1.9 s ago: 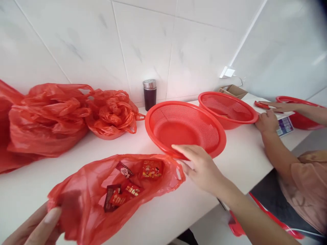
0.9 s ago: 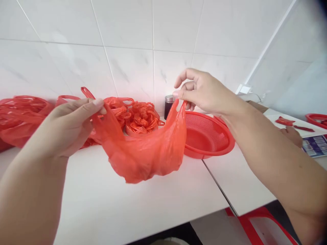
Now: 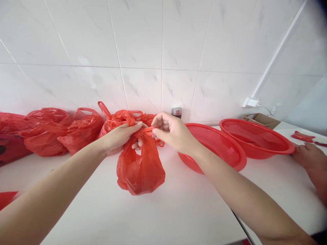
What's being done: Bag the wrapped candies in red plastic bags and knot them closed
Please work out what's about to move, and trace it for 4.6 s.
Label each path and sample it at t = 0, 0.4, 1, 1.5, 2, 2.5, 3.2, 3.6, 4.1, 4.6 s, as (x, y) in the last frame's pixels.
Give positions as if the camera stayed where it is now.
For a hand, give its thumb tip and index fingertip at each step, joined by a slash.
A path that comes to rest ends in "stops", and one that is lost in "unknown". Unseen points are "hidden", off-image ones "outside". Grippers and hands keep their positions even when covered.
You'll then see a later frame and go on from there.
red plastic bag: (141, 167) (143, 161) (143, 177) (145, 170) (146, 180) (147, 181) (153, 181) (151, 182) (152, 177) (143, 175)
left hand: (145, 124)/(147, 137) (139, 144)/(143, 147) (127, 150)/(131, 157) (134, 143)/(133, 153) (142, 150)/(145, 155) (149, 150)/(144, 160) (151, 158)/(148, 162) (151, 159)/(149, 162) (147, 152)/(150, 158) (133, 148)/(129, 159)
right hand: (152, 135)/(152, 132) (149, 134)/(142, 131) (166, 163)/(169, 172) (163, 153)/(166, 156) (163, 162)/(165, 165) (152, 179)/(159, 170) (165, 181)/(161, 175) (166, 185)/(156, 179) (169, 175)/(161, 171) (170, 194)/(165, 187)

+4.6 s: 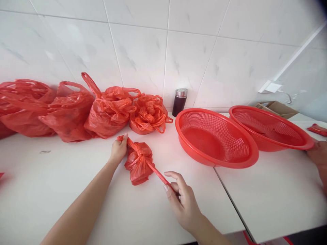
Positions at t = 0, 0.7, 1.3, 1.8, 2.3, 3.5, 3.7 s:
red plastic bag: (139, 163) (142, 157) (149, 172) (31, 192) hidden (126, 170) (120, 172)
left hand: (127, 133)/(124, 145) (142, 148)/(135, 155) (147, 147)/(144, 155) (60, 160)/(58, 168) unknown
right hand: (167, 187)/(163, 178) (166, 161)/(176, 144) (158, 159)/(162, 155) (146, 171)/(146, 168) (143, 175)/(144, 176) (140, 157)/(140, 153) (130, 164)/(134, 155)

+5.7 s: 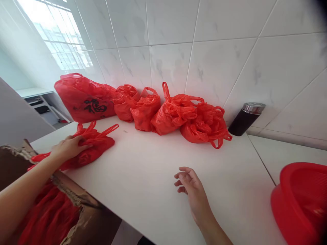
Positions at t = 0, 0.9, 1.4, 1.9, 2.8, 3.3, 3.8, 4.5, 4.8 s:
red plastic bag: (92, 150) (119, 144) (119, 144) (119, 144) (119, 144) (119, 144) hidden hidden hidden
red plastic bag: hidden (208, 120) (203, 90) (189, 143) (221, 173) (212, 182) (201, 195) (212, 197) (218, 196)
red plastic colander basket: (304, 201) outside outside stops
left hand: (95, 143)/(86, 141) (210, 122)/(205, 122) (187, 85)/(190, 85) (169, 128)/(175, 125) (206, 175)/(209, 167) (195, 169)/(195, 154) (186, 167)/(187, 166) (193, 184)/(201, 185) (182, 180)/(195, 174)

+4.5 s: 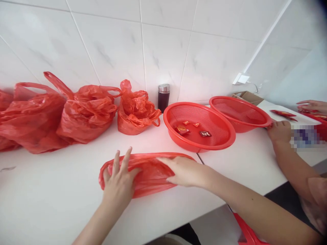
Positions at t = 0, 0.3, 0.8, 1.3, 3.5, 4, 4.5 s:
red plastic bag: (147, 175) (150, 172) (153, 171) (147, 177) hidden hidden hidden
bunch of small wrapped candies: (191, 124) (191, 124) (191, 124) (191, 124) (180, 128) (180, 127) (181, 126)
left hand: (130, 176)/(139, 171) (115, 182)/(129, 167) (131, 172)/(135, 155) (114, 166)/(116, 150) unknown
right hand: (170, 180)/(158, 161) (181, 175)/(166, 162) (165, 168)/(154, 163) (174, 170)/(159, 163) (188, 130)/(187, 128) unknown

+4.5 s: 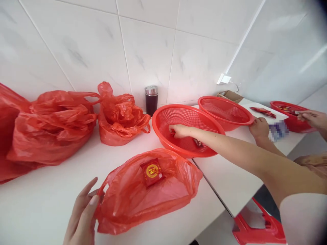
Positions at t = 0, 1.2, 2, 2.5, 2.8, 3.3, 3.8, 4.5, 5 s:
red plastic bag: hidden (141, 192) (118, 195) (79, 202) (91, 239) (87, 220) (100, 180) (76, 212) (97, 224)
bunch of small wrapped candies: (172, 131) (128, 199) hidden hidden hidden hidden hidden hidden hidden

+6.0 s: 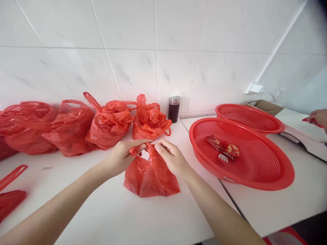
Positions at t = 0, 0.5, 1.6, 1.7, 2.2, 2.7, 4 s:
red plastic bag: (151, 176) (150, 173) (153, 165) (150, 165) (154, 165) (155, 166) (123, 160)
left hand: (140, 148)/(149, 148) (134, 147)/(140, 154) (144, 145)/(143, 148) (143, 143)/(144, 149) (150, 148)/(149, 150) (155, 146)/(154, 147) (118, 161)/(117, 158)
right hand: (157, 146)/(154, 153) (157, 154)/(164, 153) (158, 150)/(164, 146) (154, 156)/(161, 147) (159, 154)/(161, 150) (158, 152)/(161, 148) (152, 156)/(151, 154)

